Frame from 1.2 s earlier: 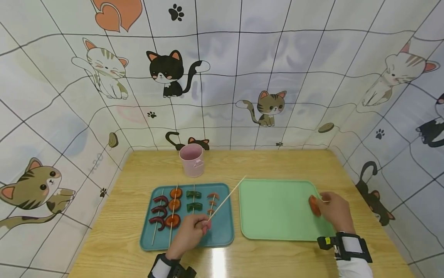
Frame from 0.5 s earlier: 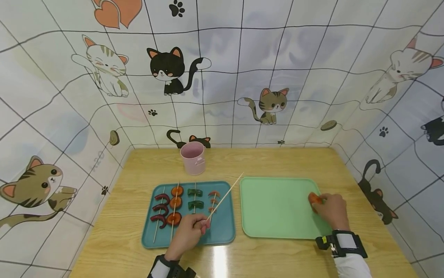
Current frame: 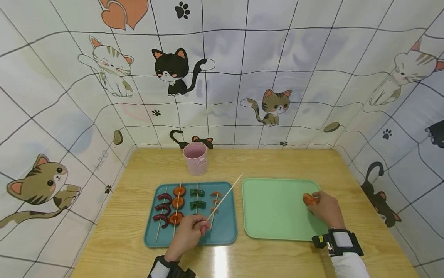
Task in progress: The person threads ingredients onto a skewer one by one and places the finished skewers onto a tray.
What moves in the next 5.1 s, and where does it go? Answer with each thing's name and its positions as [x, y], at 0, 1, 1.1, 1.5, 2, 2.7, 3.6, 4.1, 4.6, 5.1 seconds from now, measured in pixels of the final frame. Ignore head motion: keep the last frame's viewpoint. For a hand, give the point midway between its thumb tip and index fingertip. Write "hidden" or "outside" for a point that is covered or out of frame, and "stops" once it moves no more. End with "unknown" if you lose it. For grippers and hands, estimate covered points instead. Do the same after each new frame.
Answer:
wooden skewer: [223, 198] [239, 200] [241, 201] [241, 204] [241, 202] [241, 207] [241, 211] [229, 209] [226, 217] [225, 221]
orange toy chicken wing: [310, 200] [278, 172] [275, 170] [269, 171] [267, 173] [266, 180] [254, 185] [235, 179] [227, 189] [226, 194]
left hand: [209, 225] [222, 228] [223, 229] [224, 230] [224, 230] [225, 235] [235, 233] [232, 229] [232, 235] [232, 236]
right hand: [315, 201] [282, 169] [280, 168] [274, 168] [272, 169] [268, 177] [256, 181] [249, 181] [237, 199] [238, 203]

